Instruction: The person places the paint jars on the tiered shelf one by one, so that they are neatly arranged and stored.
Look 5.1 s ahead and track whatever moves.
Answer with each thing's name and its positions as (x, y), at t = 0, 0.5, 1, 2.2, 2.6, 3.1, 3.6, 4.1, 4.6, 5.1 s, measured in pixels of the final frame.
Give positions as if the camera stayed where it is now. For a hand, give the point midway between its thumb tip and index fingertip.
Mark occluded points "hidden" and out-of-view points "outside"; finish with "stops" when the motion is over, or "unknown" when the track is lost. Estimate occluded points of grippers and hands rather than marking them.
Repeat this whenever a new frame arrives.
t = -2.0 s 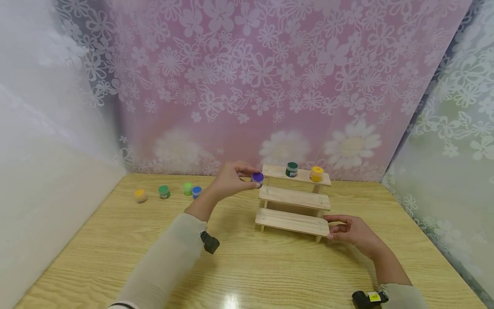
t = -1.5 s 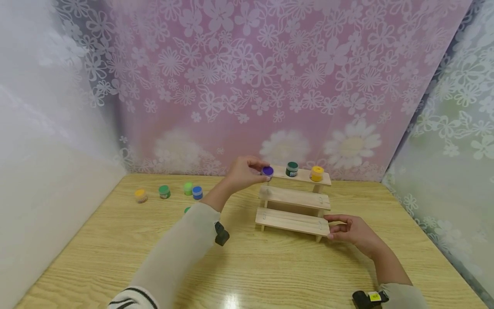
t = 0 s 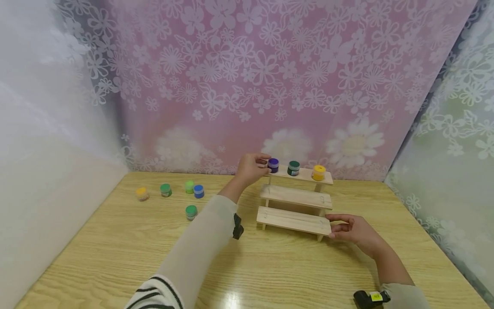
left hand: (276, 164) (272, 164) (265, 167) (240, 184) (229, 187) (217, 194) (206, 201) (202, 210) stops

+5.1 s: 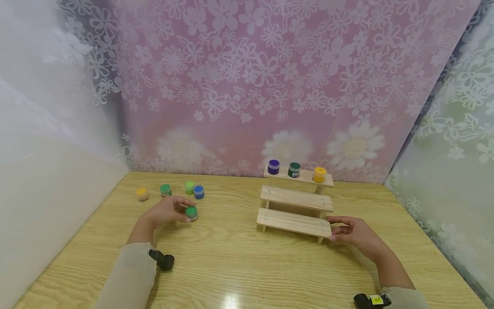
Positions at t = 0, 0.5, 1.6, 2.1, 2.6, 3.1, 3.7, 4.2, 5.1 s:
green paint jar: (191, 213) (191, 214) (207, 208) (216, 205) (224, 204) (233, 202) (250, 201) (266, 203) (290, 204)
left hand: (199, 212) (200, 212) (215, 206) (224, 204) (232, 202) (241, 201) (259, 200) (274, 202) (298, 203)

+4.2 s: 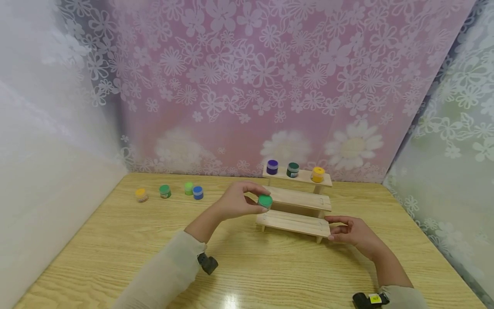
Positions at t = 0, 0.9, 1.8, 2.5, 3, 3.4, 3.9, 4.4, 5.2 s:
green paint jar: (265, 203) (289, 203) (307, 198) (317, 195) stops
left hand: (273, 202) (297, 203) (315, 198) (325, 195) (324, 194) (320, 192) (312, 195) (302, 198) (292, 207)

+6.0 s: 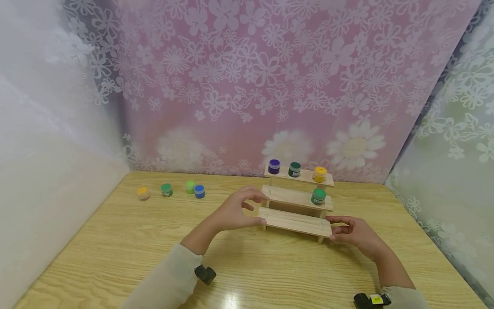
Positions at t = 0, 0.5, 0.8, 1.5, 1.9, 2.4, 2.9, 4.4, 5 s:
left hand: (272, 210) (252, 204) (242, 201) (222, 194) (215, 192) (212, 190) (208, 190) (213, 195) (217, 195)

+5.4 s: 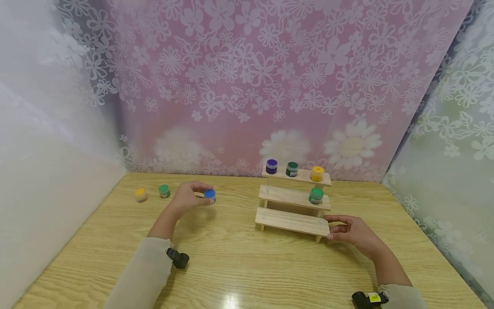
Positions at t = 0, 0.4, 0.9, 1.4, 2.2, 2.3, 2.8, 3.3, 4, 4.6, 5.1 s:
blue paint jar: (210, 196) (217, 194) (229, 191) (243, 190) (263, 190) (265, 189) (274, 188) (282, 188) (288, 191) (293, 193) (292, 193)
left hand: (220, 194) (226, 193) (238, 191) (252, 190) (273, 190) (275, 190) (284, 188) (291, 189) (296, 190) (300, 192) (295, 190)

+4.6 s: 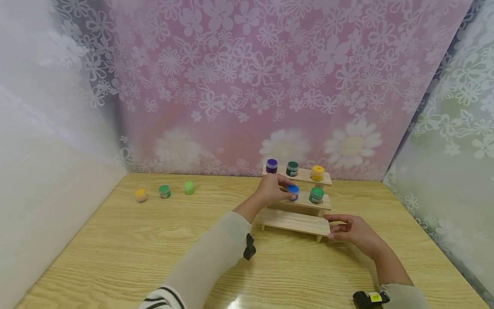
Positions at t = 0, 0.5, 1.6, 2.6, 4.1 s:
left hand: (300, 191) (295, 190) (275, 196) (241, 190) (203, 187)

